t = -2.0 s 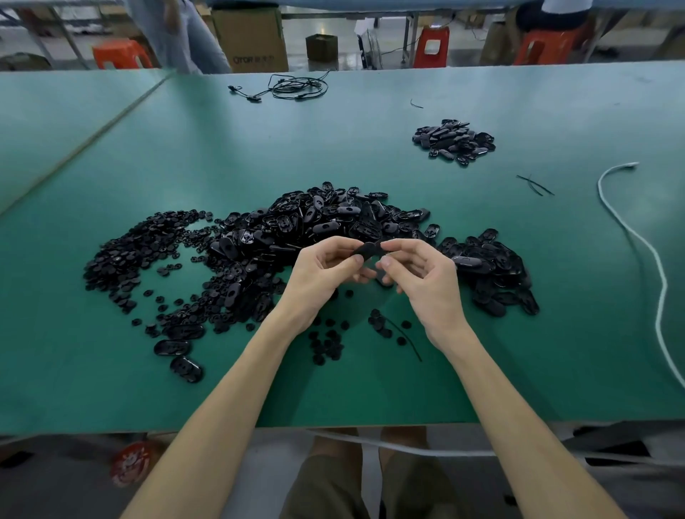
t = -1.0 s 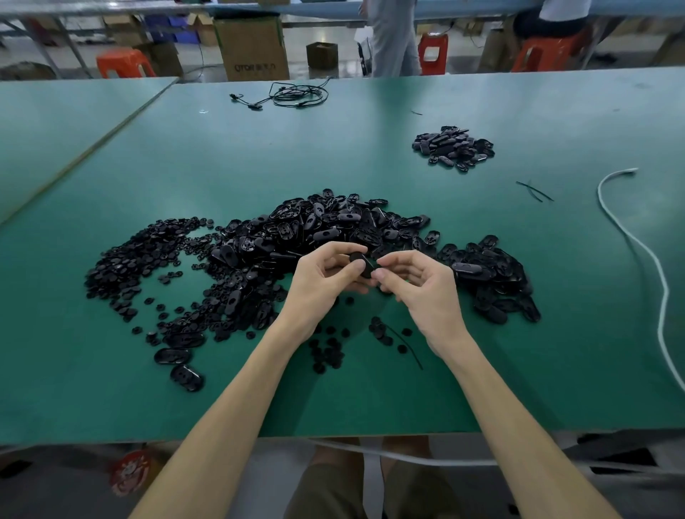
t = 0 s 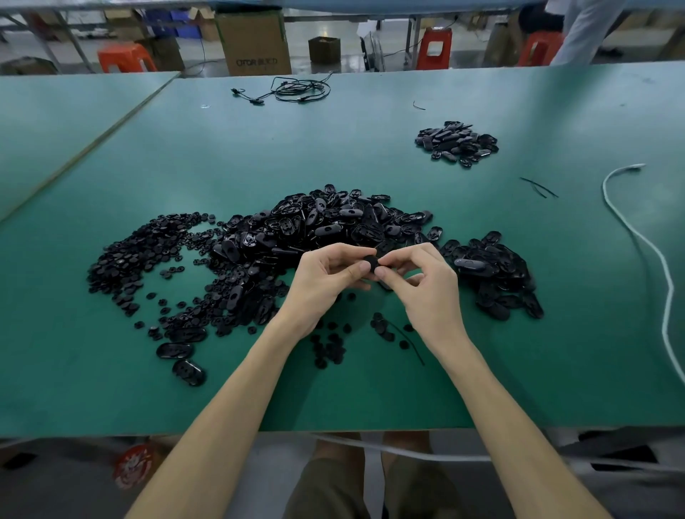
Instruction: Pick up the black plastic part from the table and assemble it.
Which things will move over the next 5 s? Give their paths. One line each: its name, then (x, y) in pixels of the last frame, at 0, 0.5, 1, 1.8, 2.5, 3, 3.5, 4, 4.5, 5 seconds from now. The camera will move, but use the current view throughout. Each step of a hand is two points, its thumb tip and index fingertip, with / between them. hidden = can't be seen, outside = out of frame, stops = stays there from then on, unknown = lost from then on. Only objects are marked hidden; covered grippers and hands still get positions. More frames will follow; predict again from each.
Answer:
black oval plastic shell: (371, 263) (370, 263) (373, 262) (375, 265) (377, 266) (369, 270) (365, 272) (373, 271) (447, 248) (470, 268)
left hand: (365, 266)/(371, 253) (366, 266)/(370, 254) (367, 267)/(371, 253) (370, 271)/(367, 262) (372, 275)/(370, 266) (367, 278)/(361, 274) (364, 279)/(360, 273) (369, 275)/(366, 268) (374, 275)/(365, 242) (378, 275)/(367, 247)
right hand: (377, 272)/(380, 264) (380, 269)/(379, 264) (379, 268)/(384, 258) (377, 272)/(378, 259) (383, 271)/(379, 258) (376, 275)/(373, 262) (375, 275)/(371, 263) (384, 271)/(376, 266) (437, 254)/(451, 224) (461, 265)/(488, 240)

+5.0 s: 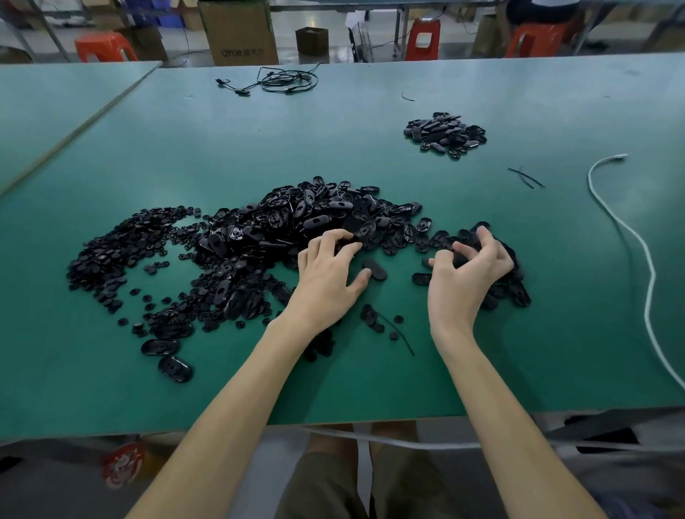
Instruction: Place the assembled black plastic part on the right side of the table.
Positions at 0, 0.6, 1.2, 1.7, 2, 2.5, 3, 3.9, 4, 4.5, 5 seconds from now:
black oval plastic shell: hidden hidden (322, 229) (330, 245) (329, 250) (321, 241) (349, 242) (354, 245) (351, 247) (353, 249) (362, 251)
small round black button: (341, 289) (341, 289) (341, 289) (341, 293) (345, 290) (370, 258) (365, 257) hidden hidden hidden hidden
left hand: (368, 266)/(356, 239) (361, 267)/(366, 245) (323, 236)/(320, 224) (339, 246)/(338, 237) (340, 246)/(338, 239) (318, 253)/(329, 225) (348, 254)/(350, 232) (349, 256)/(356, 231) (346, 253)/(356, 234) (348, 249)/(338, 249) (350, 249)/(346, 249)
right hand: (450, 255)/(477, 230) (406, 252)/(400, 234) (350, 283)/(352, 271) (343, 294)/(342, 289) (347, 288)/(349, 289) (378, 257)/(368, 251) (371, 262)/(371, 254) (372, 261)/(369, 246) (370, 262)/(364, 249) (371, 261)/(372, 252) (374, 258)/(376, 253)

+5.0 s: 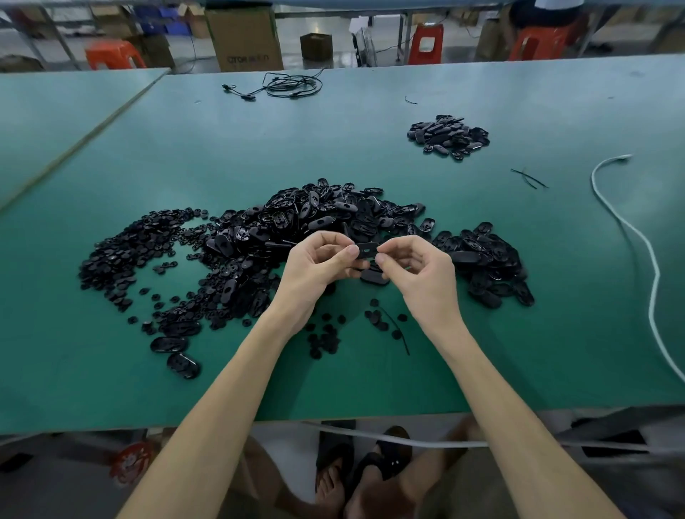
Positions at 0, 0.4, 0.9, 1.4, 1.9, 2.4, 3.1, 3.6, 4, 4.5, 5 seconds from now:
left hand: (354, 249)/(350, 249) (360, 257)/(359, 250) (365, 264)/(362, 255) (363, 263)/(361, 256) (356, 253)/(364, 247) (357, 255)/(362, 251) stops

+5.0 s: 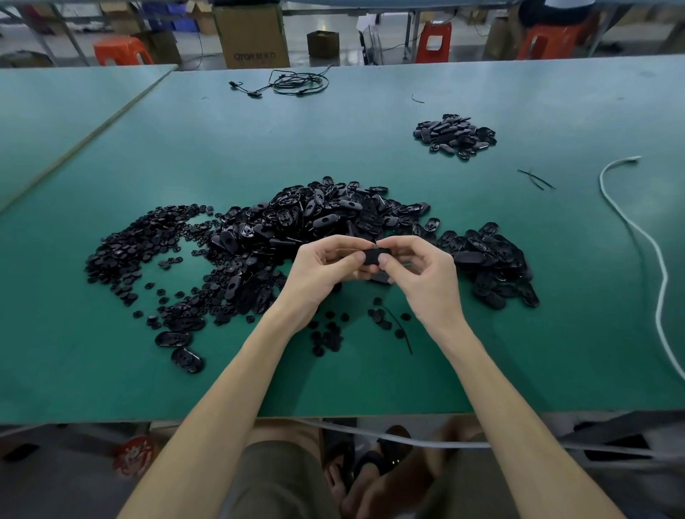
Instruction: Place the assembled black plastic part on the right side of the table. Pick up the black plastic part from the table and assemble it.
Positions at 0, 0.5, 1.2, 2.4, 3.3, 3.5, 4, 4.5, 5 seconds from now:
black oval plastic shell: (376, 256) (372, 257) (363, 262) (372, 265) (465, 254) stops
black oval plastic shell: hidden hidden hidden hidden (389, 266) (389, 266) (385, 267) (383, 253) (344, 232)
left hand: (363, 256)/(368, 247) (369, 263)/(369, 254) (360, 269)/(366, 260) (369, 264)/(369, 256) (375, 281)/(382, 267) (373, 274)/(378, 272) (374, 283)/(377, 276) (360, 264)/(368, 261) (333, 233)/(344, 236)
right hand: (381, 259)/(379, 246) (377, 263)/(376, 250) (373, 265)/(370, 256) (383, 266)/(371, 259) (457, 241)/(466, 224) (456, 251)/(484, 228) (390, 265)/(389, 253) (391, 254)/(387, 251) (365, 269)/(380, 268)

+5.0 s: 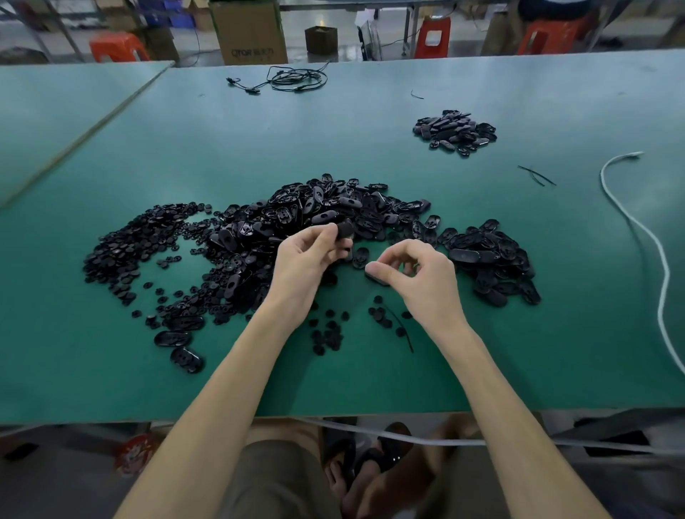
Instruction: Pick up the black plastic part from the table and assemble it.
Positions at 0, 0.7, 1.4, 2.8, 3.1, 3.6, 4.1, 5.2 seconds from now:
black oval plastic shell: (344, 230) (351, 234) (365, 250) (373, 243) (377, 248) (384, 259) stops
small round black button: (378, 300) (372, 288) (377, 263) hidden hidden hidden hidden hidden
left hand: (332, 230)/(344, 234) (342, 234)/(358, 234) (359, 248)/(368, 259) (366, 254)/(374, 254) (368, 258)/(375, 258) (378, 267)/(381, 268) (383, 273)/(383, 272) (374, 264)/(381, 269)
right hand: (366, 267)/(380, 266) (368, 291)/(372, 284) (384, 267)/(381, 265) (398, 252)/(396, 251) (400, 252)/(398, 251) (397, 255)/(393, 251) (392, 260)/(388, 259) (393, 258)/(391, 254)

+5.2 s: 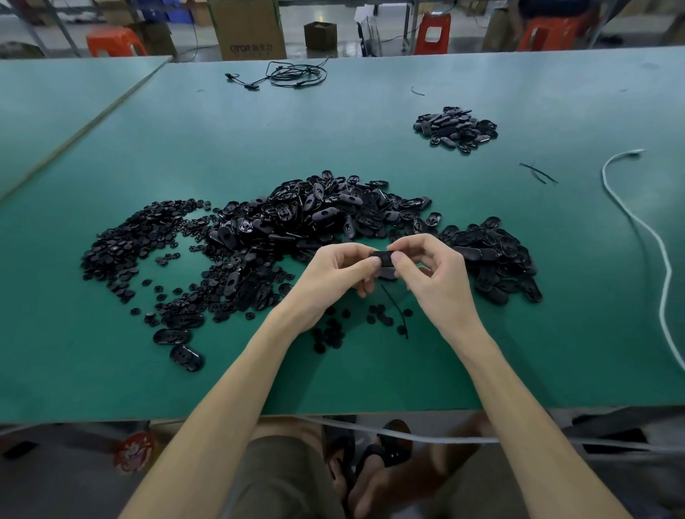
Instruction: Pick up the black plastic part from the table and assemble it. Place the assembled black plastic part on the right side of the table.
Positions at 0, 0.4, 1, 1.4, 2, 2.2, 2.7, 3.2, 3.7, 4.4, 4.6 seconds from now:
black oval plastic shell: (383, 259) (378, 260) (375, 265) (376, 263) (383, 259) (435, 239) (464, 243) (452, 245) stops
black oval plastic shell: (386, 273) (386, 273) (386, 273) (386, 273) (386, 273) (386, 273) (386, 273) (386, 273) (390, 274) (347, 228) (326, 221)
left hand: (375, 262)/(382, 267) (380, 264)/(384, 267) (377, 268)/(381, 271) (376, 267)/(381, 268) (377, 262)/(383, 255) (368, 258)/(376, 242) (327, 238)/(329, 214) (321, 232)/(327, 211) (357, 247)/(363, 235) (346, 237)/(353, 220) (328, 226)/(332, 210)
right hand: (394, 255)/(392, 252) (391, 257)/(386, 253) (386, 262)/(382, 256) (386, 261)/(383, 255) (396, 257)/(385, 249) (436, 240)/(425, 231) (452, 250)/(466, 219) (357, 282)/(358, 257) (389, 254)/(384, 251) (368, 271)/(369, 266) (343, 321)/(341, 308)

